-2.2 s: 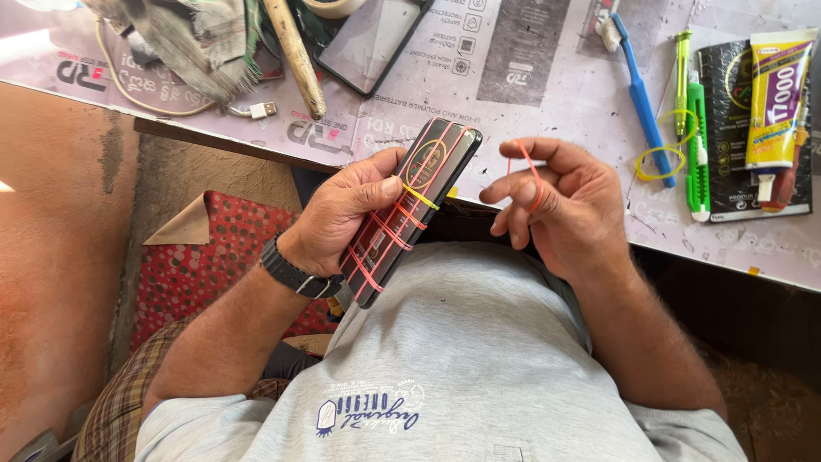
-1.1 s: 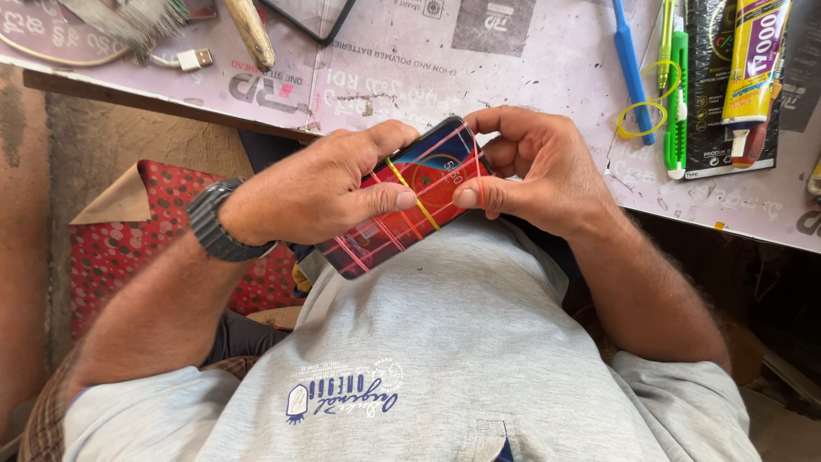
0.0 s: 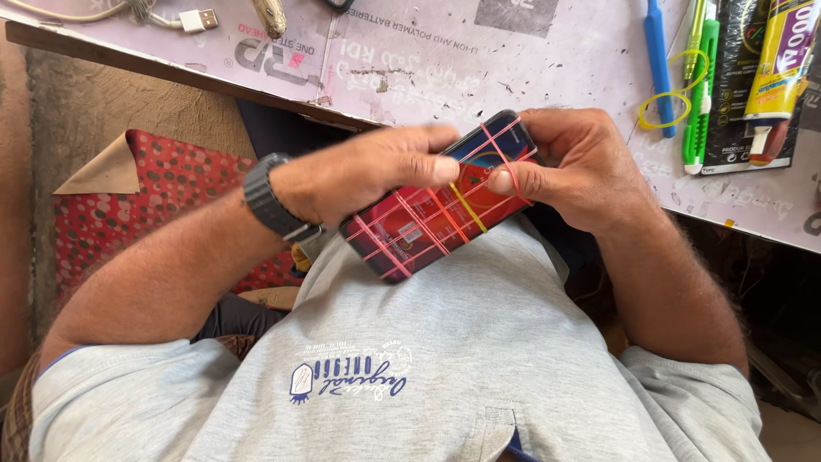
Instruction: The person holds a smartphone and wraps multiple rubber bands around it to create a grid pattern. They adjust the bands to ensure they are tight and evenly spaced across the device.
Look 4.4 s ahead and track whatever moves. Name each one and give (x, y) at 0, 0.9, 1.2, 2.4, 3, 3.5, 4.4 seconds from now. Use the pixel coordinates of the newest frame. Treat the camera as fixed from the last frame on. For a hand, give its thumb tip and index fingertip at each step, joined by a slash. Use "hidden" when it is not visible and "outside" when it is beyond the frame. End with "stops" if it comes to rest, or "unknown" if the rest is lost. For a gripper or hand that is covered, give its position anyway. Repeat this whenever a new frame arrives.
black smartphone with rubber band grid: (436, 199) (402, 158) (401, 145) (478, 198) (482, 255) (480, 176) (489, 135)
pink rubber band: (503, 160) (523, 185) (527, 187) (536, 217) (538, 231) (538, 162) (539, 124)
left hand: (452, 167)/(481, 173) (361, 164)/(424, 142) (367, 153)/(427, 132) (502, 199)/(518, 187) (520, 272)/(557, 199) (501, 157)/(505, 97) (484, 120)/(501, 38)
right hand: (499, 179)/(481, 149) (663, 299)/(668, 301) (733, 261)/(696, 262) (538, 241)/(531, 140) (545, 263)/(533, 172) (574, 281)/(565, 237) (697, 308)/(657, 268)

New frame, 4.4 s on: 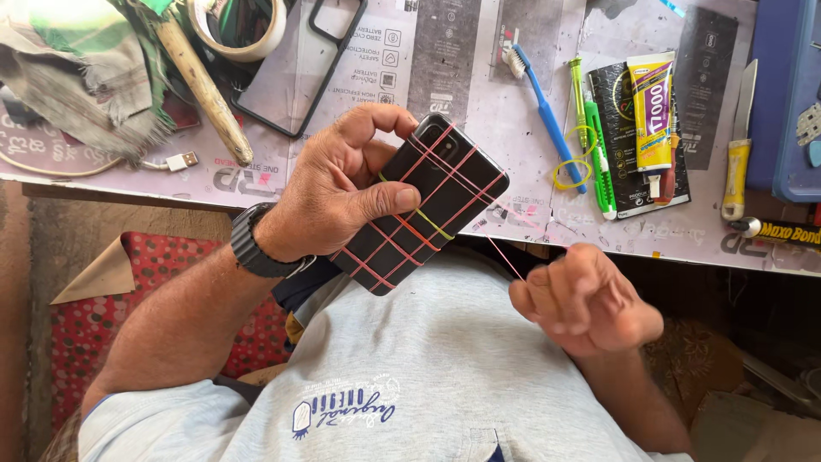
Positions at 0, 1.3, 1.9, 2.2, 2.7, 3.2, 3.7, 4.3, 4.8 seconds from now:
black smartphone with rubber band grid: (421, 205) (430, 279) (438, 215) (443, 186) (453, 262) stops
pink rubber band: (468, 186) (491, 267) (485, 175) (480, 147) (470, 226) (464, 235) stops
left hand: (413, 195)/(417, 129) (472, 287)/(490, 237) (462, 192)/(456, 153) (454, 149)/(437, 113) (442, 231)/(431, 206) (438, 242)/(424, 210) (437, 240)/(422, 221) (436, 230)/(426, 213) (438, 228)/(429, 214)
right hand: (627, 328)/(586, 297) (499, 300)/(480, 228) (495, 247)/(508, 196) (489, 196)/(518, 189) (509, 258)/(527, 211) (497, 267)/(512, 242) (498, 263)/(510, 247) (501, 243)/(506, 222) (496, 232)/(501, 222)

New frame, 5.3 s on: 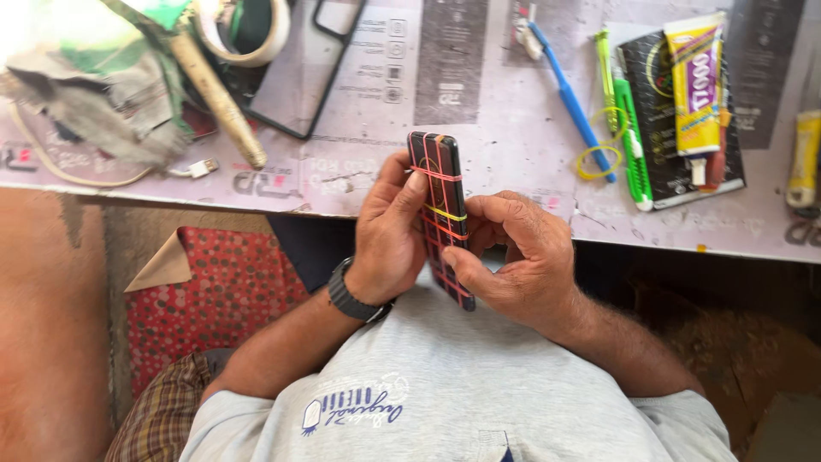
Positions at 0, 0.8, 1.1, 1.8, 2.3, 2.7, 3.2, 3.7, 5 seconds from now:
black smartphone with rubber band grid: (443, 218) (434, 230) (464, 242) (477, 241) (480, 243) (482, 244) (485, 239) (451, 252) (473, 196)
pink rubber band: (437, 175) (432, 192) (467, 208) (482, 207) (486, 211) (489, 211) (494, 206) (452, 233) (474, 155)
left hand: (415, 171)/(431, 154) (403, 177)/(426, 163) (432, 212)/(431, 176) (445, 216)/(433, 208) (450, 215)/(438, 209) (453, 214)/(441, 208) (453, 212)/(448, 183) (403, 193)/(484, 203) (442, 176)/(461, 157)
right hand: (449, 252)/(465, 204) (440, 249)/(459, 190) (495, 247)/(516, 201) (510, 244)/(534, 205) (510, 247)/(535, 214) (511, 246)/(536, 213) (515, 240)/(526, 205) (459, 266)/(475, 230) (499, 208)/(484, 182)

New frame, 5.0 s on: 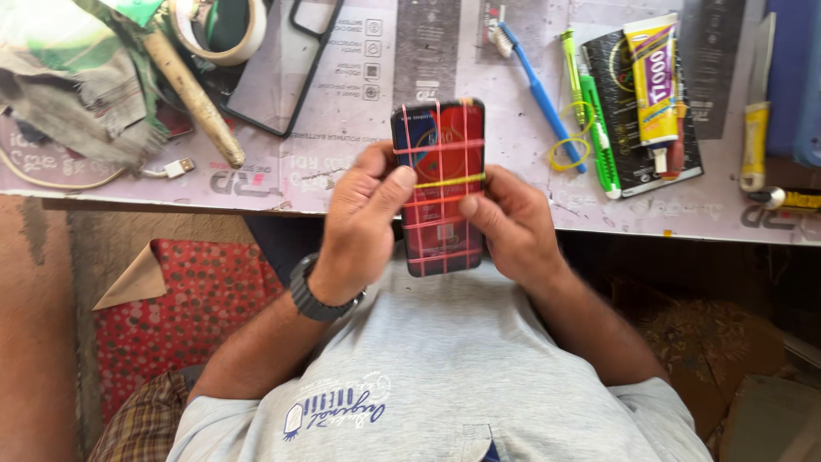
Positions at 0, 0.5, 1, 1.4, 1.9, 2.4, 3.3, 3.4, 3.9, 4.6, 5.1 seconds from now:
black smartphone with rubber band grid: (440, 187) (446, 171) (399, 197) (378, 189) (384, 196) (425, 169) (426, 172) (423, 173) (414, 167) (398, 118) (391, 107)
pink rubber band: (439, 146) (448, 124) (389, 146) (361, 140) (373, 152) (411, 116) (413, 118) (411, 118) (409, 123) (382, 60) (376, 61)
left hand: (408, 167)/(426, 148) (402, 160)/(394, 123) (368, 153)/(387, 131) (341, 151)/(354, 130) (349, 158)/(361, 132) (387, 184)/(372, 139) (409, 185)/(383, 136) (407, 185)/(381, 136) (386, 162)/(361, 133) (374, 120)/(369, 81) (323, 113)/(404, 69)
right hand: (465, 198)/(450, 174) (471, 188)/(497, 133) (390, 259)/(412, 177) (381, 238)/(394, 174) (390, 251)/(402, 142) (447, 158)/(445, 99) (446, 157)/(436, 105) (447, 160)/(439, 107) (437, 165)/(458, 106) (454, 198)/(441, 142) (447, 191)/(432, 140)

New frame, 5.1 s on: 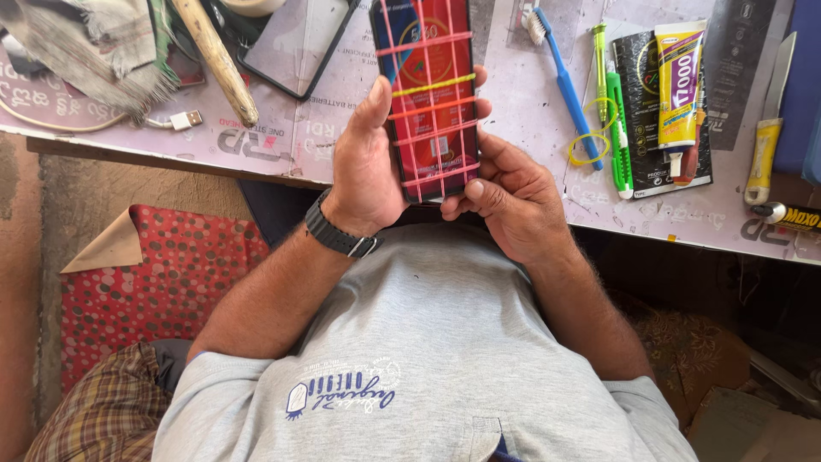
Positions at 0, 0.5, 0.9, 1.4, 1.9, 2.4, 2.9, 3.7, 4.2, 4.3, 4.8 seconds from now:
black smartphone with rubber band grid: (431, 92) (424, 96) (415, 122) (368, 149) (411, 118) (418, 120) (419, 119) (502, 100) (511, 106) stops
pink rubber band: (423, 44) (416, 50) (406, 65) (362, 94) (409, 63) (414, 65) (414, 63) (519, 47) (530, 57) (529, 59) (532, 66)
left hand: (370, 87)/(449, 55) (386, 112)/(453, 57) (381, 120)/(437, 121) (313, 143)/(397, 163) (365, 121)/(448, 83) (365, 95)/(452, 86) (365, 94)/(453, 81) (478, 166)/(452, 135) (462, 171)/(448, 153) stops
right hand: (474, 183)/(461, 132) (474, 180)/(470, 146) (432, 250)/(469, 167) (360, 271)/(385, 227) (439, 233)/(470, 151) (447, 237)/(478, 154) (451, 233)/(482, 164) (539, 100)/(507, 83) (545, 116)/(518, 94) stops

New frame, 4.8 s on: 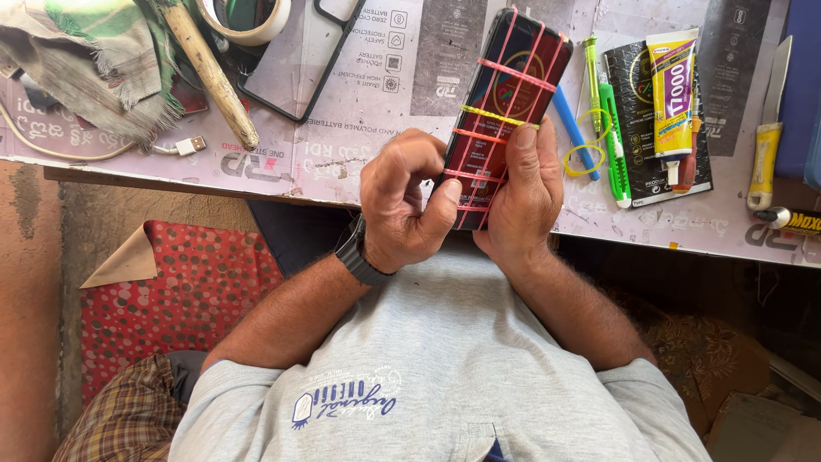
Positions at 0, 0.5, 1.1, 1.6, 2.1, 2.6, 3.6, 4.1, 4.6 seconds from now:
black smartphone with rubber band grid: (503, 119) (438, 120) (448, 134) (437, 131) (440, 134) (481, 104) (419, 134) (387, 155) (449, 146)
pink rubber band: (518, 74) (436, 67) (441, 88) (432, 81) (435, 87) (490, 48) (412, 86) (372, 108) (439, 97)
left hand: (455, 176)/(440, 161) (405, 92)/(472, 66) (438, 140)/(481, 85) (398, 99)/(481, 83) (401, 98)/(478, 89) (438, 136)/(418, 98) (381, 104)/(410, 84) (347, 126)/(378, 105) (406, 174)/(379, 67)
right hand: (533, 127)/(505, 104) (445, 236)/(490, 120) (498, 136)/(487, 128) (444, 193)/(491, 129) (445, 188)/(493, 146) (477, 157)/(525, 121) (427, 195)/(475, 147) (400, 224)/(437, 177) (492, 159)/(492, 107)

